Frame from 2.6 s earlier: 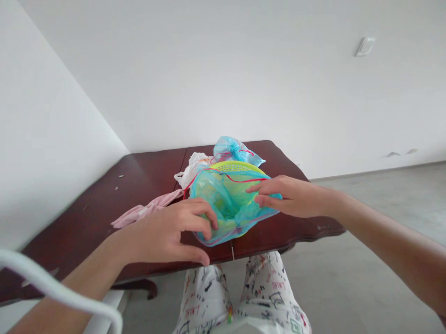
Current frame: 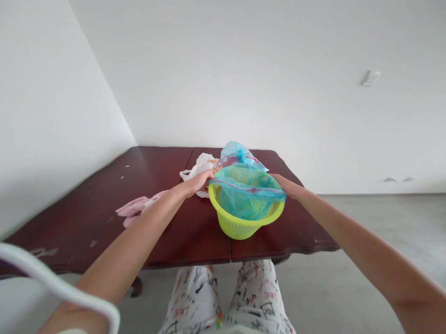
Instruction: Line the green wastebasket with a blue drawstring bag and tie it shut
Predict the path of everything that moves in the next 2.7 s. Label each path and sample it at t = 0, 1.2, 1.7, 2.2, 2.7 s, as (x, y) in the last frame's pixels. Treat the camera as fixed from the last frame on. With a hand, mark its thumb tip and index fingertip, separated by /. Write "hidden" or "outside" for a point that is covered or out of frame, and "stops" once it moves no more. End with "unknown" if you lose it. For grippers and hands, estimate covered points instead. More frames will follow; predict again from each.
left hand: (216, 178)/(216, 185) (217, 215)/(217, 219) (219, 218)/(220, 220) (240, 228)/(240, 212) (244, 219)/(238, 221)
right hand: (259, 188)/(258, 188) (278, 218)/(273, 219) (275, 218)/(270, 217) (282, 221)/(275, 216) (233, 198)/(235, 204)

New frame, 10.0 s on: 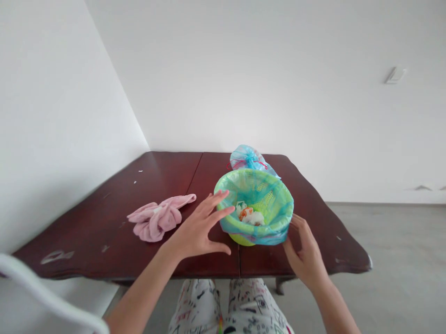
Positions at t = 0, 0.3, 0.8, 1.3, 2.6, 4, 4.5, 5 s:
blue drawstring bag: (254, 207) (241, 201) (242, 209) (243, 210) (245, 205) (251, 219) (249, 192) (248, 198)
left hand: (231, 250)/(233, 207) (203, 224)/(220, 212) (212, 221)/(218, 222) (214, 211)/(215, 213) (191, 185)/(190, 171) (189, 173)/(190, 168) (174, 155)/(170, 146) (171, 150)/(171, 138)
right hand: (285, 234)/(283, 219) (271, 228)/(267, 226) (277, 235)/(277, 238) (276, 207)/(281, 215) (303, 180)/(312, 178) (308, 199)/(319, 206) (338, 155)/(333, 168) (330, 157)/(312, 169)

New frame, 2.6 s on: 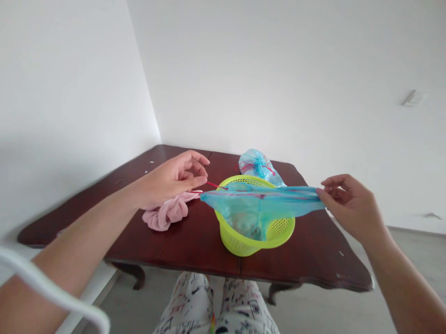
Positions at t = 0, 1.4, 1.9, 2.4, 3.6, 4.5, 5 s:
blue drawstring bag: (256, 206) (265, 218) (262, 194) (262, 199) (260, 199) (257, 192) (256, 210)
left hand: (210, 180)/(208, 167) (213, 168)/(212, 164) (196, 150)/(194, 142) (198, 145)/(196, 134) (236, 176)/(221, 129) (197, 36)/(244, 92) (283, 104)/(264, 143)
right hand: (314, 189)/(323, 188) (322, 205)/(330, 215) (352, 169)/(345, 180) (344, 169)/(326, 179) (296, 182)/(370, 143) (325, 128)/(378, 80) (295, 131)/(269, 132)

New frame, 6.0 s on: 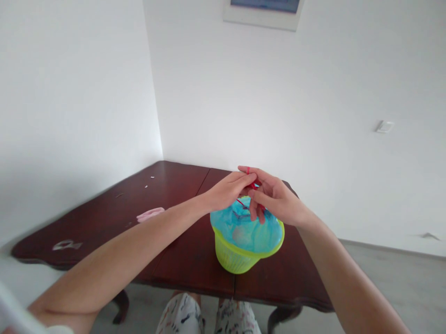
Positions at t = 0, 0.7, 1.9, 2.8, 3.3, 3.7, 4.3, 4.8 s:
blue drawstring bag: (246, 228) (247, 225) (248, 231) (257, 221) (248, 223) (243, 226) (242, 222) (239, 227)
left hand: (267, 174)/(260, 199) (255, 170)/(249, 194) (252, 199)/(265, 196) (248, 241)/(240, 250) (239, 208)/(239, 210) (247, 204)/(245, 194) (241, 208)/(237, 193) (240, 211)/(241, 197)
right hand: (244, 191)/(235, 169) (255, 180)/(259, 193) (260, 182)/(252, 202) (280, 169)/(280, 187) (256, 208)/(245, 204) (244, 213)/(235, 191) (248, 209)/(245, 195) (236, 205)/(245, 185)

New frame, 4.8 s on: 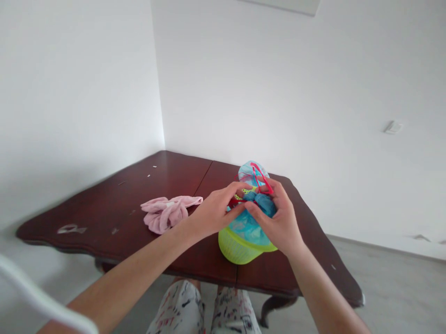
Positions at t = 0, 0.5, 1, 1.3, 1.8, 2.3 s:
blue drawstring bag: (249, 221) (248, 217) (247, 218) (246, 217) (249, 219) (246, 144)
left hand: (250, 205)/(251, 191) (234, 204)/(243, 193) (238, 223)/(237, 197) (242, 209)/(243, 211) (212, 200)/(216, 197) (201, 208)/(205, 215)
right hand: (248, 199)/(257, 180) (282, 177)/(270, 196) (266, 179)/(260, 188) (236, 223)/(231, 192) (255, 211)/(255, 214) (267, 116)/(268, 116)

